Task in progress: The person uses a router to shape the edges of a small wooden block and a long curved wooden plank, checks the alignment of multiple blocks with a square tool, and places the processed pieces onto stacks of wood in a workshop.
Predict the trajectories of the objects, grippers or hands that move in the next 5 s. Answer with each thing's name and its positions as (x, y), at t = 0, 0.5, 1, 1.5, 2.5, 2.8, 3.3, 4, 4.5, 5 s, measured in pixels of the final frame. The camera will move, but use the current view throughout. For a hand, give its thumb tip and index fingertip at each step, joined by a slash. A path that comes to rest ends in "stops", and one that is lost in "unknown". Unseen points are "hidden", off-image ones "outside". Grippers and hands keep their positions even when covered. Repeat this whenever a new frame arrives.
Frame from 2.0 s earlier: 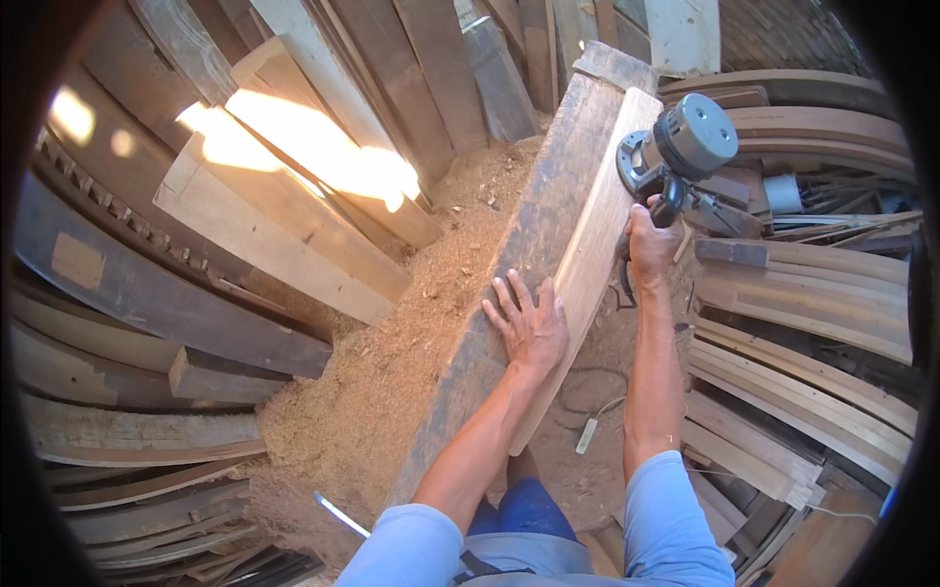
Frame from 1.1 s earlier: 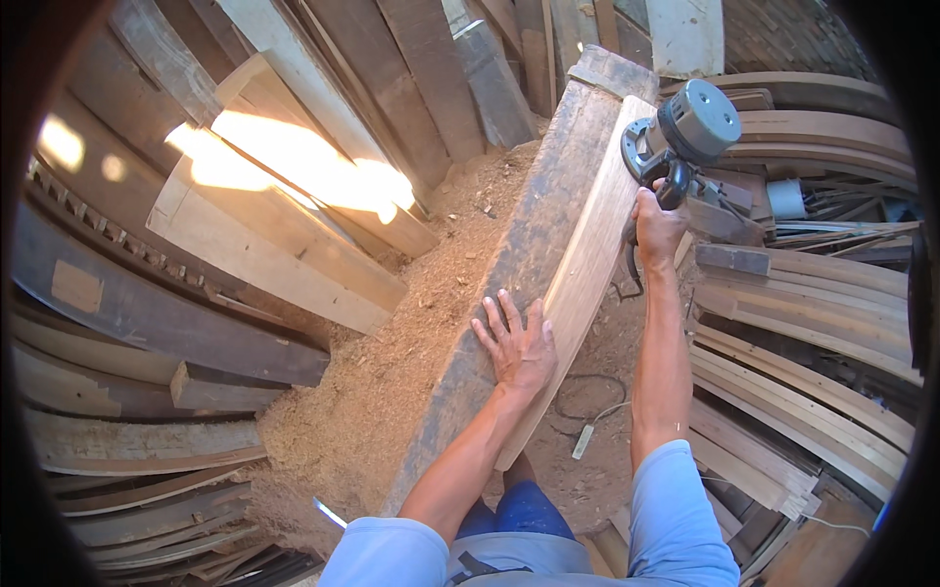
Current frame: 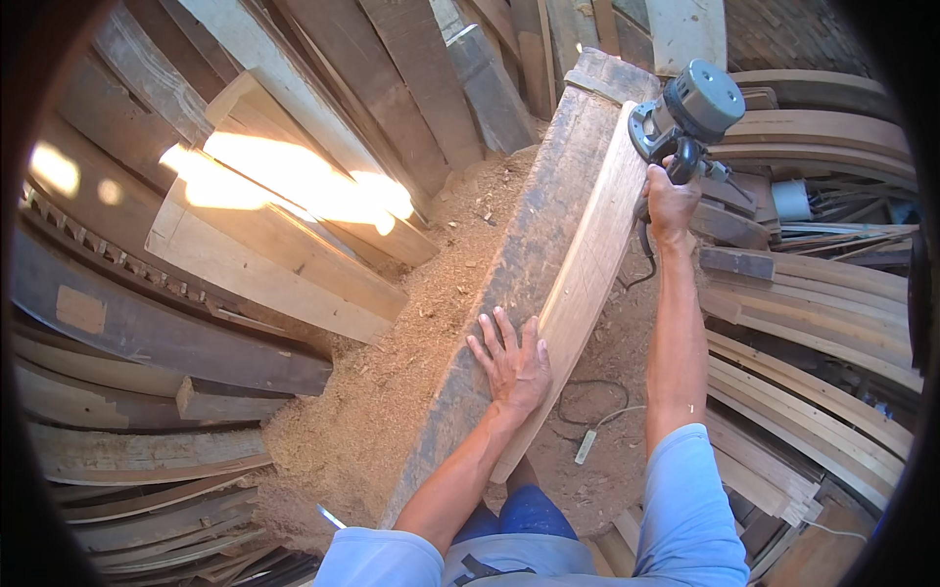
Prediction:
grey electric router: (687, 116) (689, 105) (701, 101) (696, 305) (614, 437) (617, 436) (614, 504) (540, 500) (520, 495) (558, 445)
long pale wooden plank: (582, 285) (583, 281) (584, 275) (573, 279) (542, 285) (554, 283) (565, 308) (564, 317) (566, 323) (563, 329)
left hand: (540, 345)/(531, 318) (541, 347)/(530, 320) (534, 345)/(524, 320) (525, 339)/(512, 315) (509, 391)/(491, 339) (520, 386)/(509, 333) (524, 383)/(497, 346) (529, 386)/(503, 344) (519, 386)/(506, 350) (512, 383)/(506, 352)
right hand: (654, 166)/(662, 163) (659, 152)/(665, 150) (687, 127)/(692, 123) (691, 329)/(693, 322) (608, 453)/(613, 451) (607, 457)/(613, 453) (580, 555)/(594, 536) (486, 555)/(501, 543) (457, 535)/(472, 532) (492, 493)/(504, 490)

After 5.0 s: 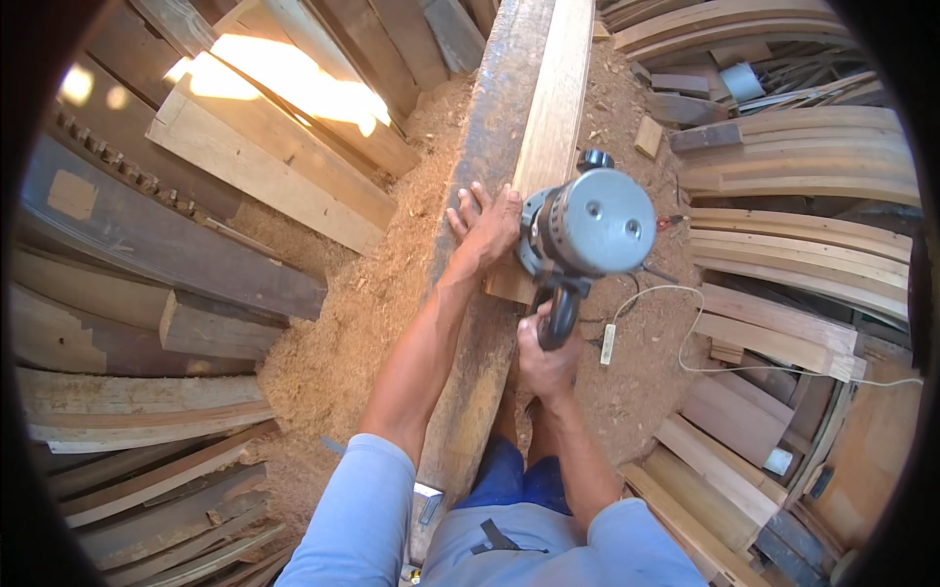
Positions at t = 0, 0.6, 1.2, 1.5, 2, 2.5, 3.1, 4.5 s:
grey electric router: (583, 235) (552, 343) (585, 226) (595, 173) (606, 96) (606, 26) outside (638, 331)
long pale wooden plank: (551, 139) (548, 137) (550, 133) (553, 124) (556, 114) (551, 112) (559, 104) (542, 108)
left hand: (516, 197)/(503, 189) (521, 197)/(502, 187) (515, 198)/(502, 192) (520, 204)/(503, 193) (532, 140)/(522, 153) (536, 155)/(516, 157) (541, 161)/(516, 160) (551, 176)/(513, 120)
right hand: (526, 325)/(538, 316) (493, 417)/(509, 408) (528, 312)/(541, 304) (543, 259)/(555, 249) (564, 170)/(575, 161) (581, 80)/(587, 76) (591, 11)/(595, 8) (645, 331)/(645, 338)

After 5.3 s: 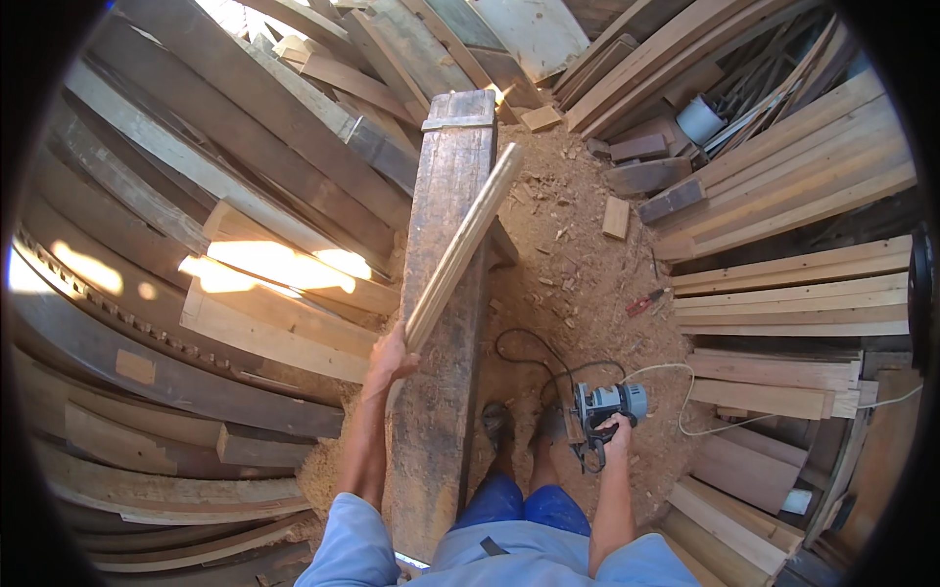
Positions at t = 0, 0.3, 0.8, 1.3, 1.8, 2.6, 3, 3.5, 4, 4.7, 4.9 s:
grey electric router: (608, 408) (613, 413) (619, 414) (616, 415) (608, 409) (599, 394) (595, 388) (575, 385) (539, 448) (491, 466) (494, 469)
long pale wooden plank: (448, 271) (438, 287) (406, 283) (440, 305) (424, 325) (455, 318) (467, 263) (461, 287) (475, 294) (473, 301) (467, 307)
left hand: (414, 354)/(403, 329) (378, 321)/(370, 300) (432, 260)/(395, 307) (450, 282)/(388, 286) (427, 334)/(420, 314) (472, 363)/(438, 322) (481, 299)/(448, 263) (448, 306)/(421, 289) (466, 367)/(447, 344) (465, 367)/(450, 343) (456, 369)/(451, 345)
right hand: (615, 412)/(616, 420) (618, 416)/(620, 424) (626, 419)/(627, 427) (623, 418)/(624, 426) (615, 413)/(617, 422) (604, 400)/(604, 405) (594, 406)/(598, 403) (576, 441)/(580, 422) (525, 519)/(539, 500) (450, 523)/(464, 512) (450, 520)/(459, 515)

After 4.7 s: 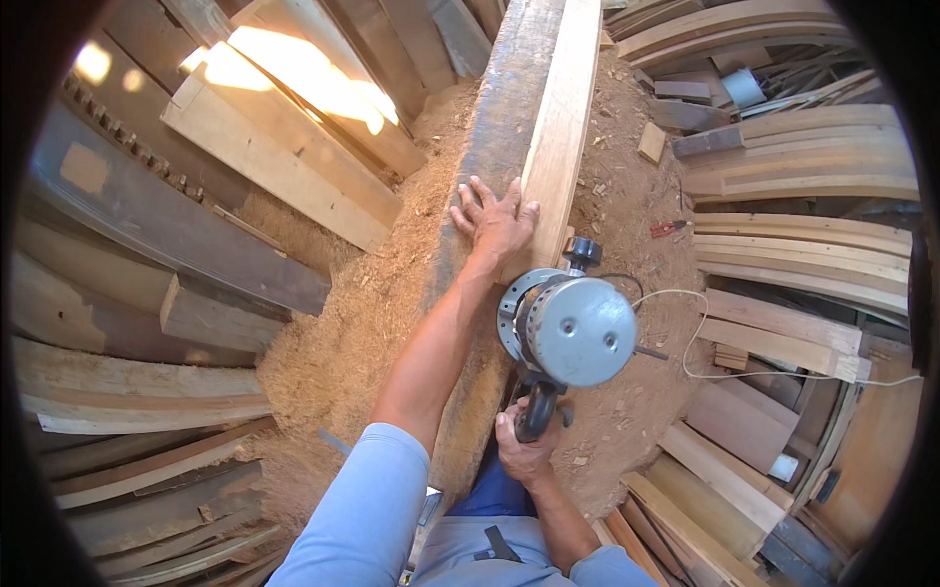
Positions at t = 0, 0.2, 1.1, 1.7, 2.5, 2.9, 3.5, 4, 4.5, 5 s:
grey electric router: (566, 332) (569, 336) (579, 302) (586, 270) (596, 221) (600, 194) (606, 151) (610, 123) (612, 103) (611, 85)
right hand: (498, 418)/(519, 401) (498, 413)/(511, 406) (513, 383)/(522, 376) (520, 356)/(535, 344) (536, 309)/(551, 297) (543, 282)/(556, 271) (558, 234)/(570, 223) (567, 202)/(578, 191) (572, 179)/(582, 172) (578, 157)/(586, 149)

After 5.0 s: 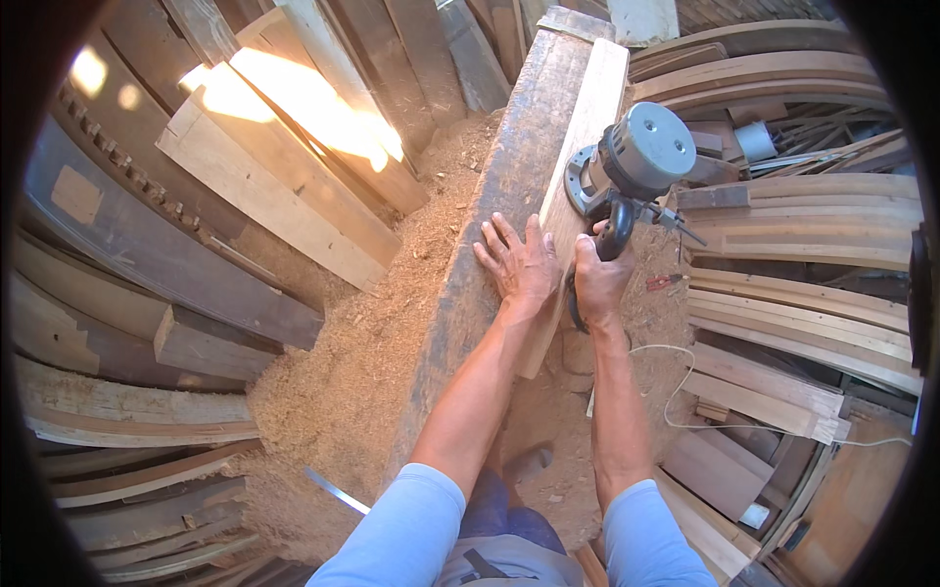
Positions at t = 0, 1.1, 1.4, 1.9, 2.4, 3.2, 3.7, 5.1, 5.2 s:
grey electric router: (632, 163) (640, 117) (642, 107) (644, 89) (644, 70) (647, 49) (645, 38) (660, 260) (657, 285)
long pale wooden plank: (567, 205) (570, 198) (572, 195) (574, 192) (574, 189) (577, 183) (578, 180) (566, 185) (567, 189)
left hand: (547, 240)/(530, 216) (548, 246)/(529, 223) (547, 249)/(527, 226) (545, 253)/(528, 229) (545, 259)/(528, 231) unknown
right hand: (586, 236)/(596, 230) (602, 179)/(608, 174) (604, 166)/(611, 162) (610, 143)/(616, 137) (616, 119)/(623, 114) (622, 91)/(627, 89) (625, 76)/(631, 74) (658, 279)/(661, 277) (655, 305)/(658, 302)

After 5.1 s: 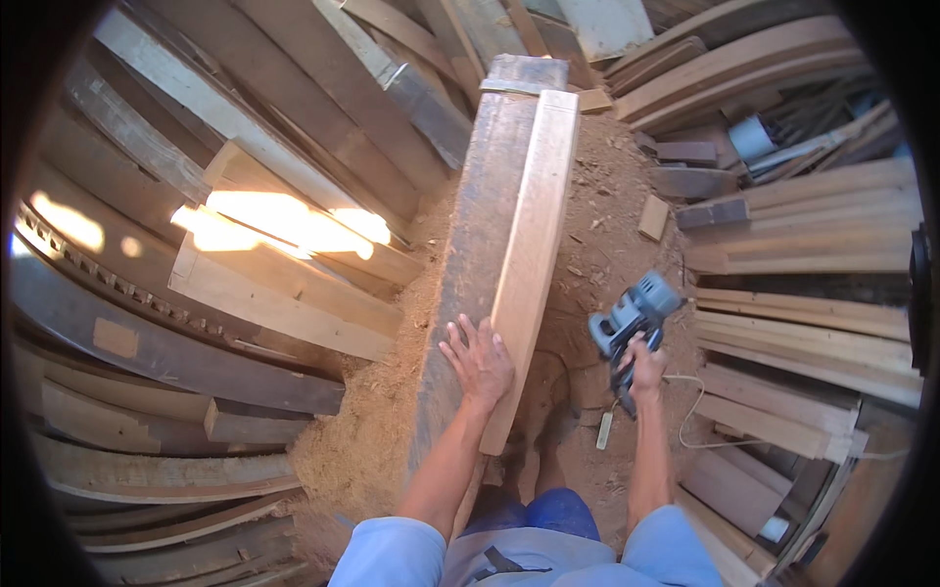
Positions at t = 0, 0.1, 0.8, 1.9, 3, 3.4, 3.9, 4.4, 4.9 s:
grey electric router: (634, 320) (629, 348) (579, 462) (533, 437) (533, 430) (559, 346) (521, 456) (534, 423) (565, 328)
long pale wooden plank: (529, 264) (530, 268) (522, 282) (524, 297) (524, 295) (523, 300) (522, 302) (519, 300) (529, 283)
right hand: (633, 340)/(636, 337) (626, 369)/(631, 365) (549, 532)/(562, 513) (481, 489)/(490, 487) (481, 488)/(492, 481) (511, 416)/(521, 409) (472, 509)/(482, 505) (484, 483)/(492, 477) (513, 403)/(525, 395)

